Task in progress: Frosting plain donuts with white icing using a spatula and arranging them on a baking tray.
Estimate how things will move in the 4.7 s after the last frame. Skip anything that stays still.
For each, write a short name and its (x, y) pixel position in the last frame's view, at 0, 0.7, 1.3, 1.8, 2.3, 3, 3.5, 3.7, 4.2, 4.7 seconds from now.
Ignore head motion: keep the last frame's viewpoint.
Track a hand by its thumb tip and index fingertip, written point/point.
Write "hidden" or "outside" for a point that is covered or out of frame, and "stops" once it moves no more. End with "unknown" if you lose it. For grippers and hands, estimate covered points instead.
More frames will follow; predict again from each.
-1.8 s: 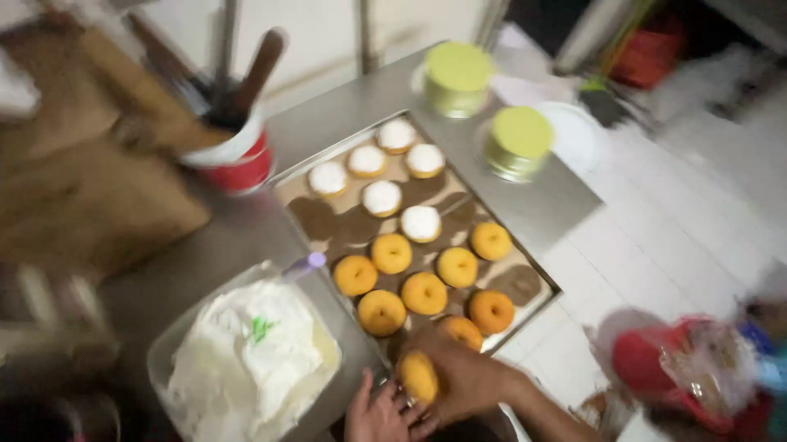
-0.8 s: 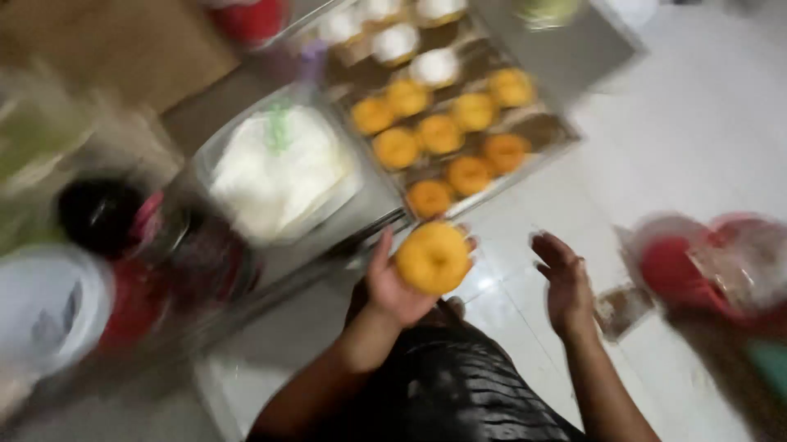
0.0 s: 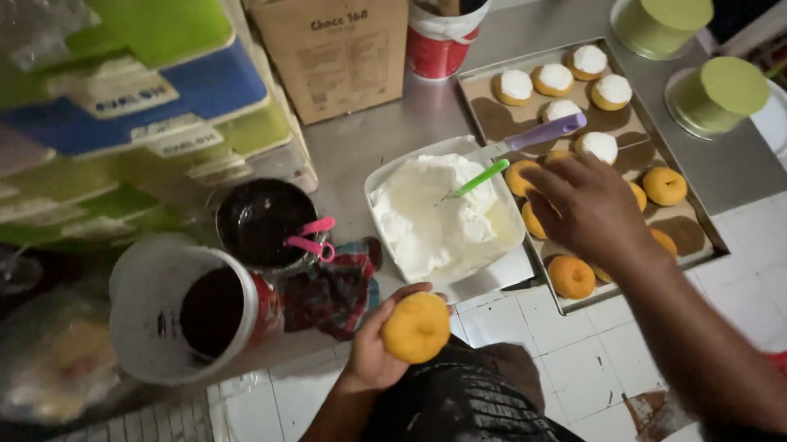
golden donut: (416, 327) (365, 306) (374, 293) (374, 312) (374, 289) (343, 297) (358, 304) (366, 307) (366, 304) (350, 315)
green plastic spatula: (471, 184) (466, 189) (507, 231) (519, 226) (501, 257) (491, 265) (494, 260) (503, 268) (537, 246) (510, 232)
left hand: (390, 301)/(426, 287) (338, 282)/(376, 270) (350, 268)/(387, 259) (347, 287)/(386, 280) (338, 263)/(380, 261) (305, 268)/(350, 259) (323, 274)/(368, 267) (332, 275)/(377, 272) (333, 268)/(378, 269) (315, 282)/(362, 279)
right hand: (532, 194)/(523, 167) (494, 157)/(525, 173) (546, 225)/(568, 240) (558, 224)/(561, 240) (529, 246)/(538, 256) (506, 300)/(500, 299) (531, 303)/(522, 273) (531, 288)/(541, 333) (594, 268)/(587, 278) (550, 239)/(555, 233)

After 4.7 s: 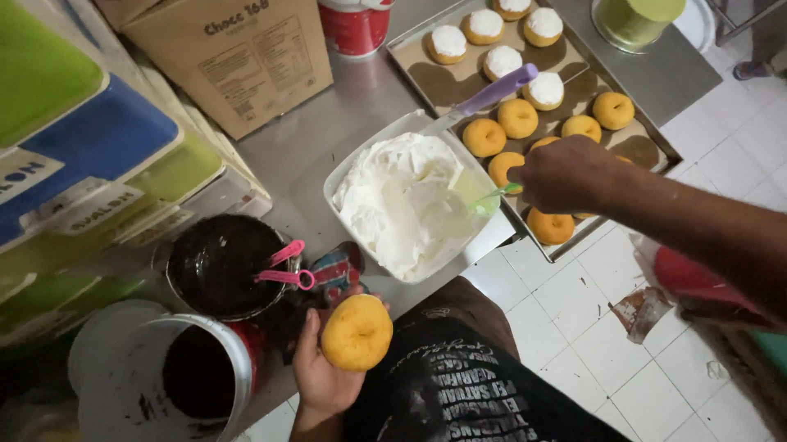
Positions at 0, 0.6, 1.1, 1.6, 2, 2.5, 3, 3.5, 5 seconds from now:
golden donut: (357, 333) (357, 330) (415, 264) (558, 286) (534, 278) (350, 325) (290, 368) (309, 368) (259, 370)
green plastic spatula: (492, 196) (502, 243) (531, 219) (626, 272) (574, 290) (468, 325) (388, 345) (367, 371) (290, 391)
left hand: (309, 311)/(357, 291) (311, 315)/(356, 291) (362, 268)/(404, 224) (515, 286)/(538, 247) (491, 277)/(518, 243) (296, 315)/(353, 281) (234, 341)/(277, 322) (261, 340)/(308, 323) (168, 381)/(249, 345)
right hand: (534, 195)/(538, 187) (548, 216)/(548, 229) (574, 267)/(558, 256) (687, 314)/(667, 279) (633, 337)/(624, 311) (492, 389)/(496, 365) (432, 395)/(420, 383) (425, 417)/(401, 410) outside/(329, 433)

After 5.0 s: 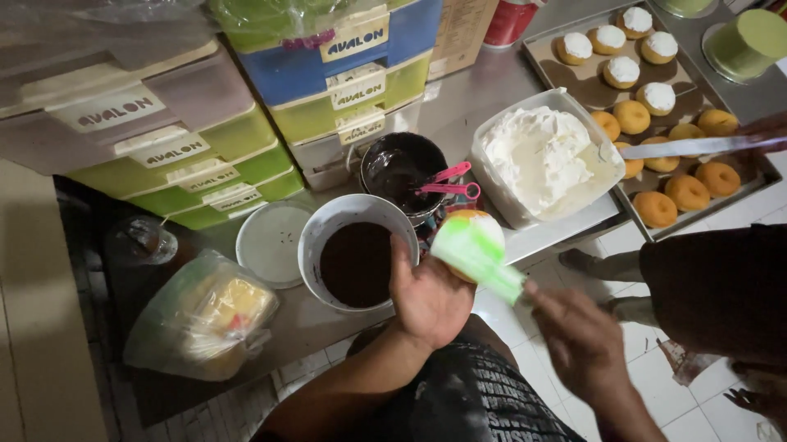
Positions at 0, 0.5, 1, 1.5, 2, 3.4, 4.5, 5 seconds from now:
golden donut: (475, 236) (469, 257) (472, 261) (483, 272) (529, 235) (551, 218) (536, 211) (535, 219)
green plastic spatula: (486, 264) (495, 243) (530, 224) (527, 244) (614, 228) (603, 228) (571, 253) (603, 219)
left hand: (395, 236)/(470, 216) (392, 241)/(464, 216) (393, 245)/(461, 223) (408, 227)/(490, 239) (442, 216)/(530, 196) (476, 217)/(549, 180) (467, 215)/(531, 184) (473, 206)/(512, 190)
right hand: (538, 314)/(532, 289) (546, 291)/(537, 267) (565, 279)/(566, 254) (575, 288)/(568, 265) (648, 275)/(647, 259) (645, 267)/(644, 252) (634, 284)/(625, 265) (641, 272)/(643, 244)

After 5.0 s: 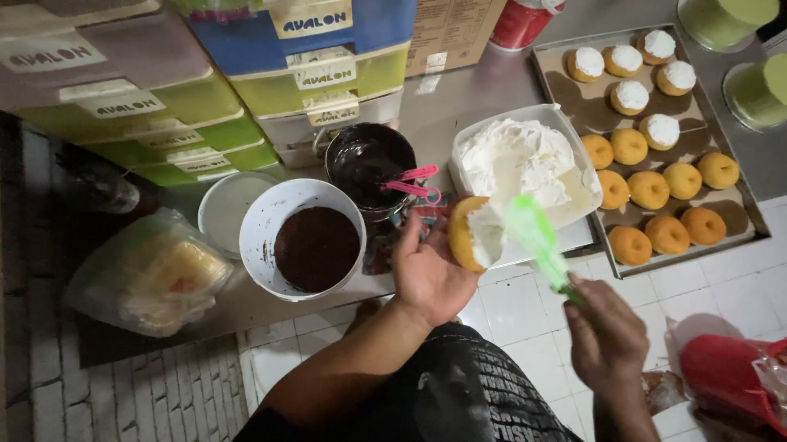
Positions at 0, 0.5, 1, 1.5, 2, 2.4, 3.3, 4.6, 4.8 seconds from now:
golden donut: (475, 235) (480, 227) (478, 229) (467, 213) (459, 209) (471, 217) (491, 258) (692, 128) (696, 132)
green plastic spatula: (542, 247) (508, 258) (555, 246) (541, 238) (531, 244) (549, 220) (536, 210) stops
left hand: (416, 210)/(459, 201) (449, 212)/(498, 198) (438, 210)/(491, 191) (424, 205)/(458, 179) (416, 204)/(455, 175) (426, 208)/(469, 184) (461, 237)/(494, 226) (590, 279)/(578, 266) (594, 276)/(583, 263)
right hand: (568, 307)/(575, 280) (552, 306)/(548, 292) (587, 299)/(591, 282) (571, 294)/(573, 275) (559, 297)/(560, 280) (563, 279)/(567, 256) (590, 252)/(556, 227) (723, 97)/(697, 119) (712, 143)/(707, 135)

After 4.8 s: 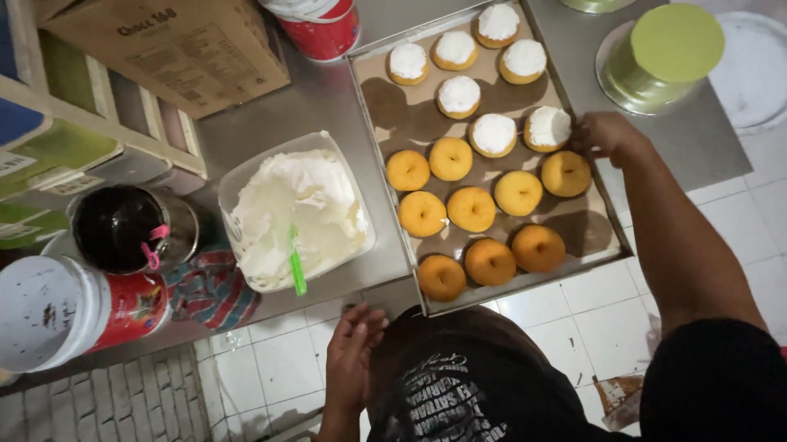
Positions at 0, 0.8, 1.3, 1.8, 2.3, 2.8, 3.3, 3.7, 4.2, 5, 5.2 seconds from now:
golden donut: (566, 173) (547, 225) (274, 337) (140, 353) (118, 346) (122, 338) (132, 300) (96, 280) (87, 258) (97, 285) (107, 280)
green plastic spatula: (295, 260) (295, 260) (295, 260) (281, 253) (263, 235) (278, 271) (264, 261) (183, 273) (243, 264) (200, 253) (199, 223)
left hand: (362, 325)/(367, 307) (420, 276)/(434, 267) (262, 292)/(319, 305) (130, 323)/(183, 317) (109, 319)/(156, 307) (111, 309)/(165, 301) (119, 279)/(158, 261) (90, 258)/(123, 235) (69, 249)/(116, 220) (82, 260)/(126, 235) (90, 259)/(133, 235)
right hand: (572, 141)/(567, 131) (561, 232)/(569, 216) (356, 296)/(354, 285) (303, 288)/(292, 254) (270, 260)/(290, 250) (284, 281)/(301, 276) (289, 299)/(291, 274) (226, 324)/(190, 304) (275, 324)/(245, 303) (249, 280)/(199, 271) (232, 270)/(209, 247)

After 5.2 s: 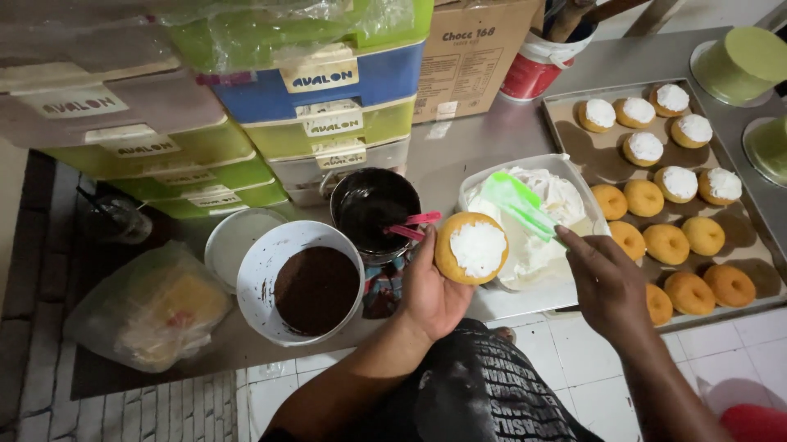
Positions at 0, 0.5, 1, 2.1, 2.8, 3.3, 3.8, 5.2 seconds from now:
golden donut: (471, 248) (450, 236) (466, 261) (470, 258) (459, 251) (454, 214) (448, 216) (452, 237)
green plastic spatula: (526, 210) (524, 208) (496, 245) (493, 225) (516, 197) (456, 245) (484, 224) (546, 196)
left hand: (428, 228)/(468, 212) (405, 222)/(442, 208) (427, 225)/(480, 224) (429, 229)/(470, 221) (420, 224)/(462, 215) (380, 219)/(446, 199) (386, 218)/(438, 186) (415, 241)/(448, 205)
right hand: (571, 256)/(561, 231) (567, 257)/(553, 231) (559, 270)/(540, 253) (553, 264)/(538, 235) (567, 247)/(555, 223) (510, 291)/(496, 265) (536, 270)/(521, 245) (596, 238)/(588, 218)

